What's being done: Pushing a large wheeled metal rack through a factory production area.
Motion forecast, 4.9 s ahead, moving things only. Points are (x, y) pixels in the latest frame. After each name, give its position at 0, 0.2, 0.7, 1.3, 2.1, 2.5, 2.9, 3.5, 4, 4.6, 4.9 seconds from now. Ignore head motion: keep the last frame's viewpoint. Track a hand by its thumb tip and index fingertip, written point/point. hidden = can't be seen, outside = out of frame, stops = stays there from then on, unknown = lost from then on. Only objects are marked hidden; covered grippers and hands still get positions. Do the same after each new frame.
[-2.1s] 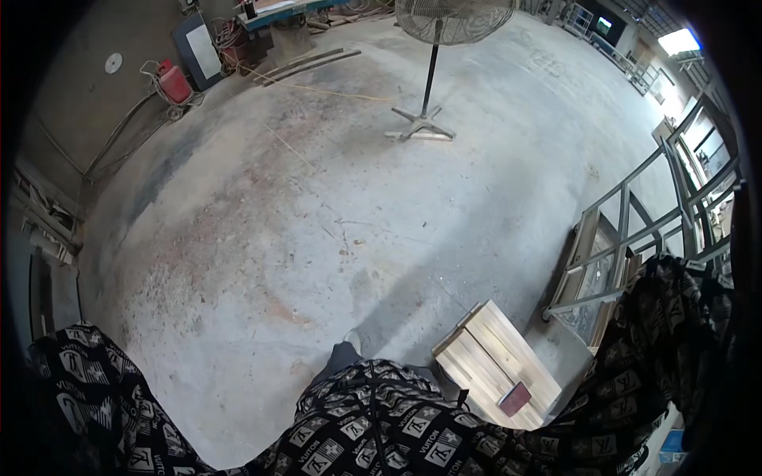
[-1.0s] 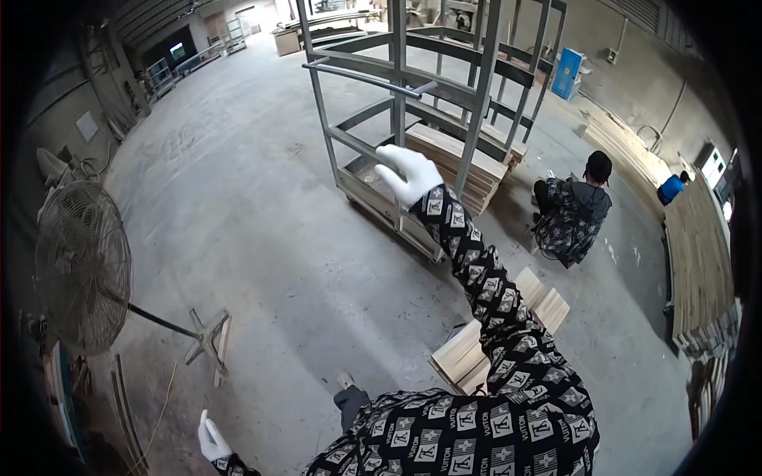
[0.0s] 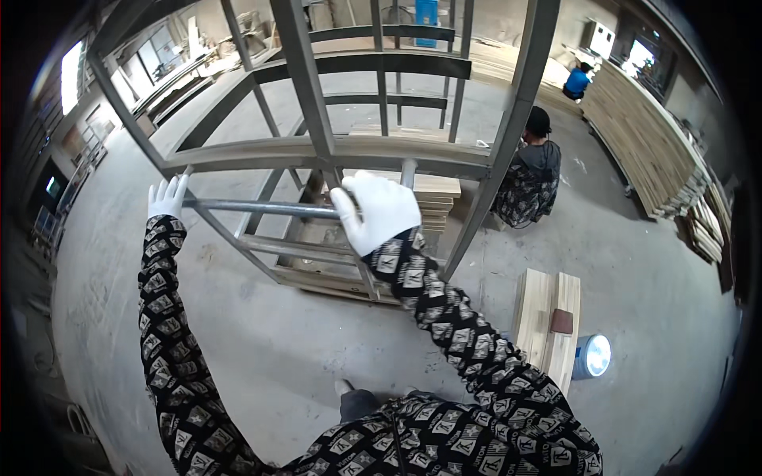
large wheeled metal rack: (345, 152) (344, 154) (345, 148) (336, 161) (335, 166) (298, 190) (238, 236) (247, 234) (226, 257) (220, 235) (221, 224)
left hand: (187, 221)/(184, 174) (189, 203)/(188, 197) (222, 188)/(209, 198) (219, 189)/(204, 199) (208, 186)/(197, 195) (180, 204)/(169, 216) (102, 274)/(91, 277) (109, 267)/(93, 285) (119, 348)/(105, 347) (121, 329)/(107, 384) (162, 373)/(159, 434)
right hand: (342, 191)/(353, 191) (337, 178)/(357, 202) (368, 166)/(380, 187) (371, 162)/(384, 186) (361, 164)/(380, 187) (395, 169)/(405, 193) (436, 184)/(429, 208) (436, 181)/(425, 204) (439, 187)/(427, 211) (440, 183)/(431, 209) (448, 180)/(435, 203)

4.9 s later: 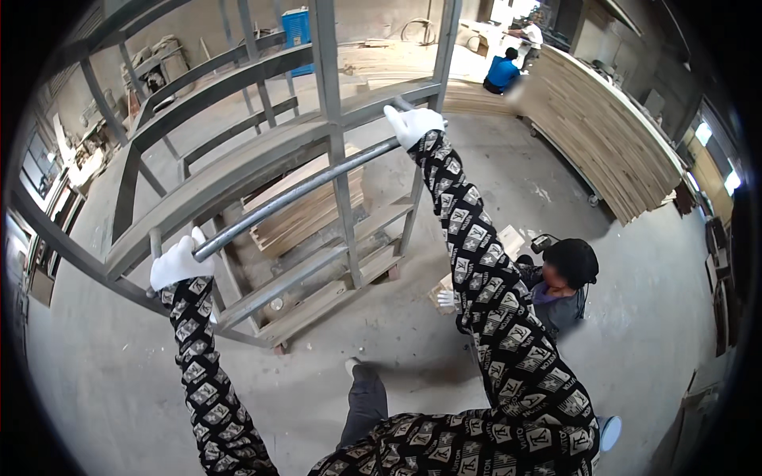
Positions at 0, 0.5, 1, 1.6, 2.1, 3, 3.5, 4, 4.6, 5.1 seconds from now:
large wheeled metal rack: (274, 167) (226, 187) (226, 209) (217, 195) (206, 197) (211, 198) (208, 193) (281, 144) (281, 145) (273, 157)
left hand: (198, 231)/(195, 254) (194, 269)/(191, 291) (199, 280)/(198, 289) (197, 279)/(196, 288) (179, 267)/(180, 282) (183, 266)/(182, 281) (177, 266)/(177, 286) (238, 200)/(229, 220) (223, 195)/(218, 209) (223, 193)/(215, 207)
right hand: (388, 109)/(397, 127) (376, 117)/(381, 128) (380, 121)/(391, 134) (379, 115)/(390, 128) (366, 107)/(382, 122) (368, 104)/(385, 121) (362, 109)/(381, 129) (451, 102)/(466, 125) (414, 90)/(432, 107) (420, 73)/(436, 78)

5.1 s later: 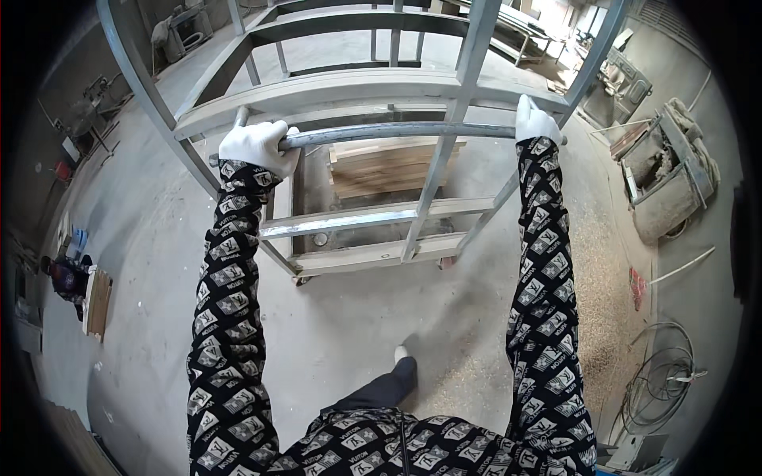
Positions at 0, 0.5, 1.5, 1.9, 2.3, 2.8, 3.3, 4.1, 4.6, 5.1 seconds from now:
left hand: (294, 131)/(278, 145) (295, 148)/(288, 146) (273, 127)/(267, 143) (267, 116)/(261, 138) (253, 125)/(242, 153) (278, 124)/(262, 147) (255, 126)/(243, 157) (291, 123)/(276, 152) (269, 115)/(255, 143) (255, 124)/(248, 153)
right hand: (523, 95)/(526, 103) (512, 105)/(514, 124) (495, 91)/(498, 111) (501, 86)/(500, 111) (480, 94)/(485, 119) (480, 105)/(491, 122) (477, 94)/(484, 115) (495, 106)/(498, 126) (489, 94)/(491, 116) (474, 99)/(480, 119)

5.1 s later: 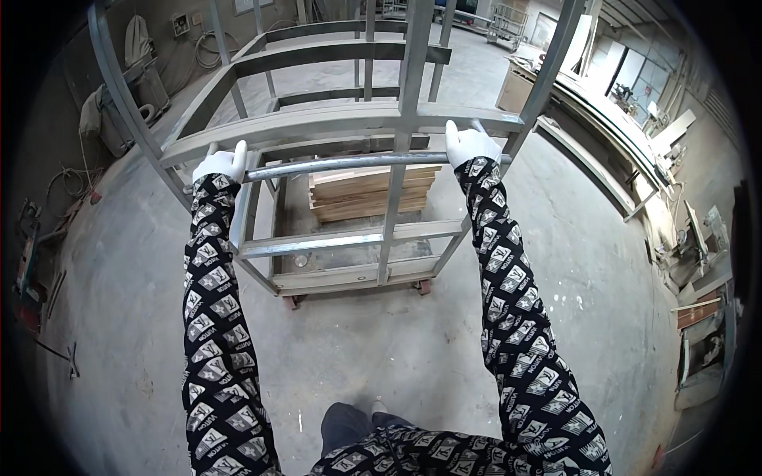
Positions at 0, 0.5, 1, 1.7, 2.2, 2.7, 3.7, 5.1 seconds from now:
large wheeled metal rack: (345, 131) (343, 140) (334, 142) (336, 135) (336, 136) (346, 133) (344, 132) (337, 136)
left hand: (244, 143)/(237, 169) (262, 135)/(250, 155) (254, 127)/(241, 153) (251, 138)/(239, 164) (253, 139)/(241, 157) (240, 147)/(231, 167) (251, 150)/(244, 163) (281, 146)/(273, 147)
right hand: (451, 124)/(459, 145) (471, 123)/(476, 143) (470, 114)/(474, 132) (464, 124)/(472, 143) (464, 128)/(466, 128) (453, 122)/(458, 144) (457, 122)/(466, 145) (486, 127)/(492, 151)

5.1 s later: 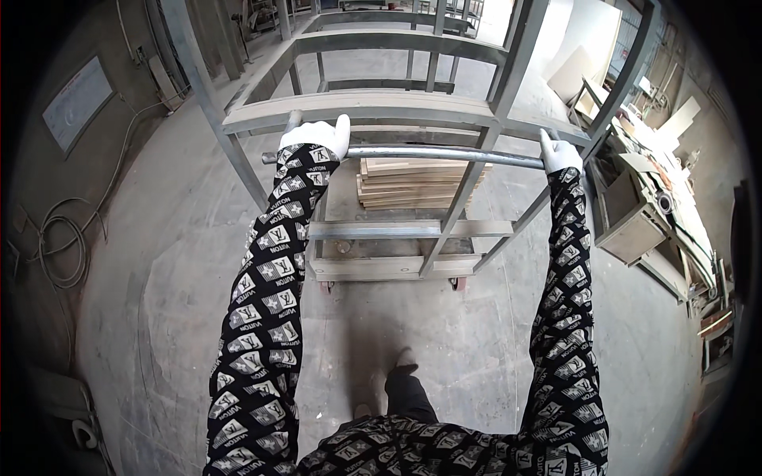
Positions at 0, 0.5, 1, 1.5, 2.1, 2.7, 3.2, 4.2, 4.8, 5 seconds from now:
large wheeled metal rack: (399, 125) (402, 125) (398, 121) (404, 122) (411, 125) (403, 121) (372, 121) (284, 138) (291, 118) (288, 116)
left hand: (344, 128)/(334, 129) (339, 125)/(324, 143) (321, 135)/(316, 127) (315, 148)/(326, 120) (329, 138)/(327, 126) (312, 171)/(315, 148) (274, 167)/(265, 170) (200, 214)/(187, 202) (193, 190)/(188, 186) (189, 196)/(184, 188)
right hand: (539, 132)/(543, 156) (528, 136)/(534, 159) (524, 133)/(526, 154) (533, 134)/(535, 157) (530, 138)/(532, 152) (510, 132)/(515, 156) (460, 108)/(464, 126) (361, 90)/(374, 105) stops

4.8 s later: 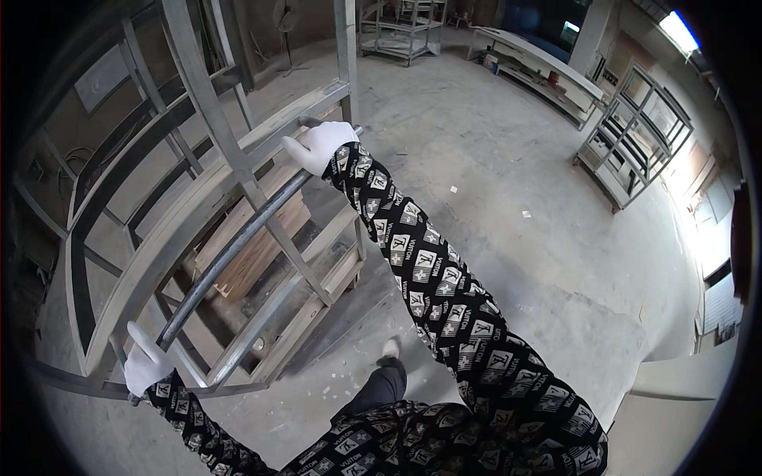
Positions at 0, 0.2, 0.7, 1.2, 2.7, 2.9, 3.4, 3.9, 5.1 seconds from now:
large wheeled metal rack: (208, 214) (204, 211) (199, 270) (185, 199) (192, 165) (190, 153) (190, 178) (251, 172) (306, 149)
left hand: (139, 335)/(132, 325) (139, 344)/(128, 332) (170, 382)/(179, 385) (145, 303)/(157, 319) (151, 253)/(153, 260) (145, 225)/(160, 243) (179, 239)/(195, 248) (245, 224)/(261, 247) (271, 256)/(277, 277)
right hand: (284, 141)/(305, 155) (281, 139)/(300, 154) (280, 156)/(305, 167) (258, 124)/(270, 132) (247, 119)/(263, 131) (239, 117)/(254, 127) (250, 115)/(259, 121) (290, 97)/(304, 110) (326, 87)/(337, 103)

